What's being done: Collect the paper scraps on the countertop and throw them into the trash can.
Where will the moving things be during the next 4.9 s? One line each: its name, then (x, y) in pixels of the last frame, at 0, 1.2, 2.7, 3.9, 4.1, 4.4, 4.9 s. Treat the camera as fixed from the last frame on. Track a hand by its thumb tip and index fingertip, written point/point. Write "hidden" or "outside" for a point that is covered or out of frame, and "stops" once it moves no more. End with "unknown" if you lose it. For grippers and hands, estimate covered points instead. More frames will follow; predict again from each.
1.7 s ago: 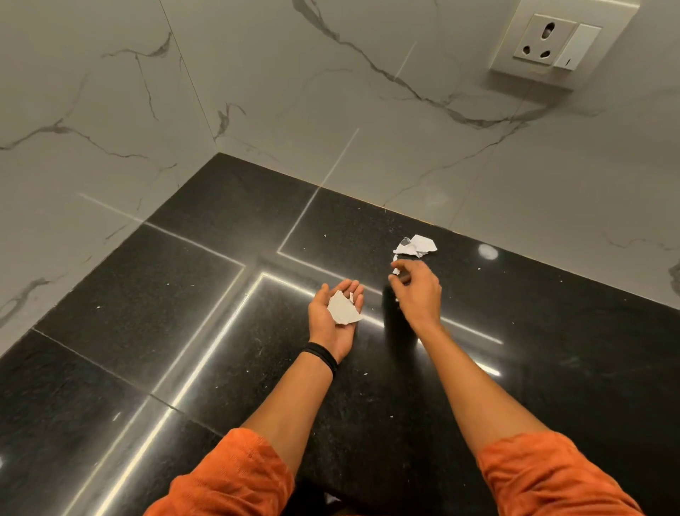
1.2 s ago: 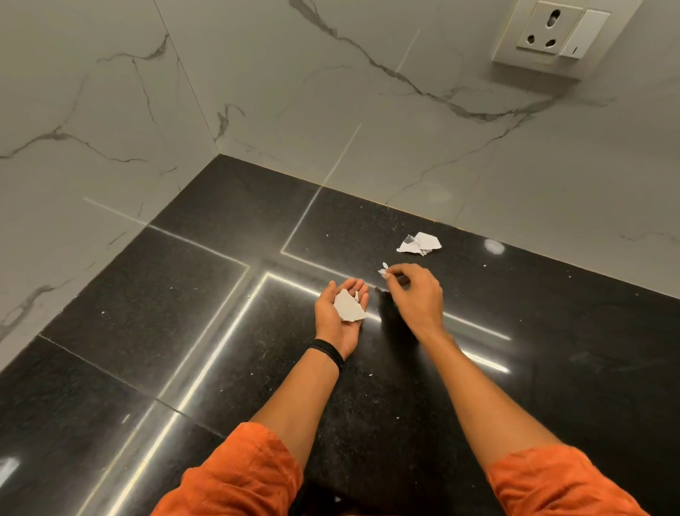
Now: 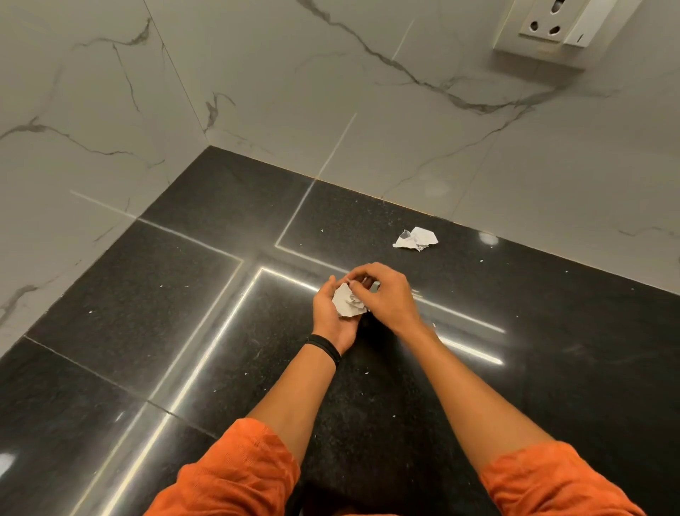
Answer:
bunch of white paper scraps: (347, 301) (352, 299) (355, 295) (369, 341) (360, 349) (355, 358) (349, 355)
paper scrap with dark print: (405, 240) (365, 273) hidden hidden hidden hidden hidden
left hand: (335, 280)/(360, 278) (340, 277)/(360, 276) (342, 274)/(363, 275) (355, 313)/(381, 319) (346, 322)/(371, 327) (341, 329)/(366, 334) (334, 329)/(360, 329)
right hand: (354, 287)/(349, 280) (376, 271)/(375, 264) (389, 281)/(381, 274) (442, 348)/(440, 342) (436, 353)/(434, 349) (446, 337)/(443, 339) (439, 329)/(437, 328)

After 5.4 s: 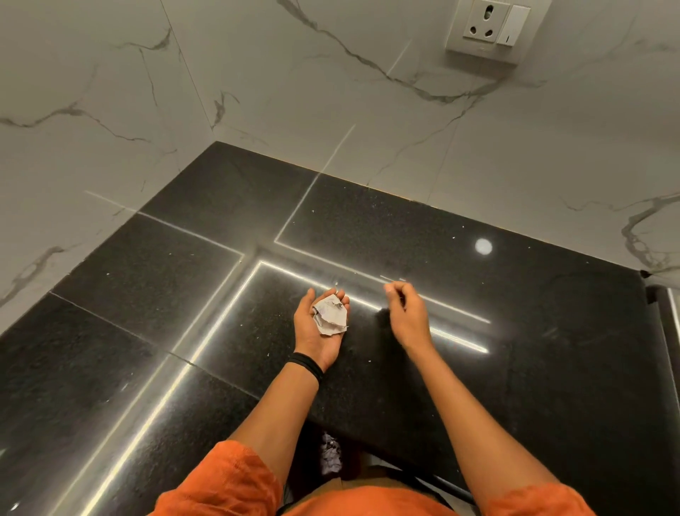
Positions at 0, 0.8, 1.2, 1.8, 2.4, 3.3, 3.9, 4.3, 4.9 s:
bunch of white paper scraps: (329, 315) (325, 325) (327, 325) (328, 319) (308, 319) (288, 320) (287, 317) (287, 321) (311, 313)
left hand: (317, 291)/(339, 293) (312, 303)/(336, 304) (313, 302)/(337, 302) (313, 296)/(336, 296) (293, 297)/(316, 295) (273, 299)/(294, 298) (273, 297)/(295, 295) (274, 301)/(293, 299) (299, 293)/(317, 291)
right hand: (387, 285)/(383, 291) (416, 306)/(418, 281) (409, 298)/(409, 272) (387, 284)/(396, 280) (347, 282)/(345, 275) (324, 292)/(323, 286) (346, 284)/(333, 266) (337, 285)/(322, 270) (317, 306)/(317, 289)

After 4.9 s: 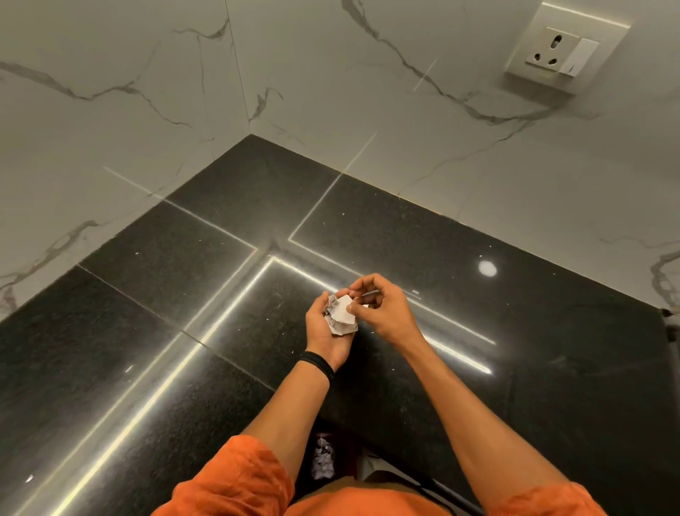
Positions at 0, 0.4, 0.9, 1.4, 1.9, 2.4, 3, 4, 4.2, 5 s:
bunch of white paper scraps: (340, 315) (330, 322) (332, 326) (335, 327) (337, 324) (336, 318) (333, 318) (330, 362) (315, 401) outside
left hand: (330, 294)/(348, 294) (322, 300)/(340, 301) (323, 305)/(342, 307) (326, 305)/(348, 306) (327, 304)/(345, 307) (326, 298)/(346, 298) (322, 297)/(342, 297) (331, 338)/(344, 337) (312, 374)/(328, 371) outside
right hand: (350, 309)/(352, 292) (382, 336)/(371, 313) (373, 329)/(363, 315) (343, 324)/(348, 310) (366, 306)/(371, 285) (374, 309)/(380, 279) (375, 311)/(373, 302) (336, 332)/(335, 323) (314, 374)/(320, 356) outside

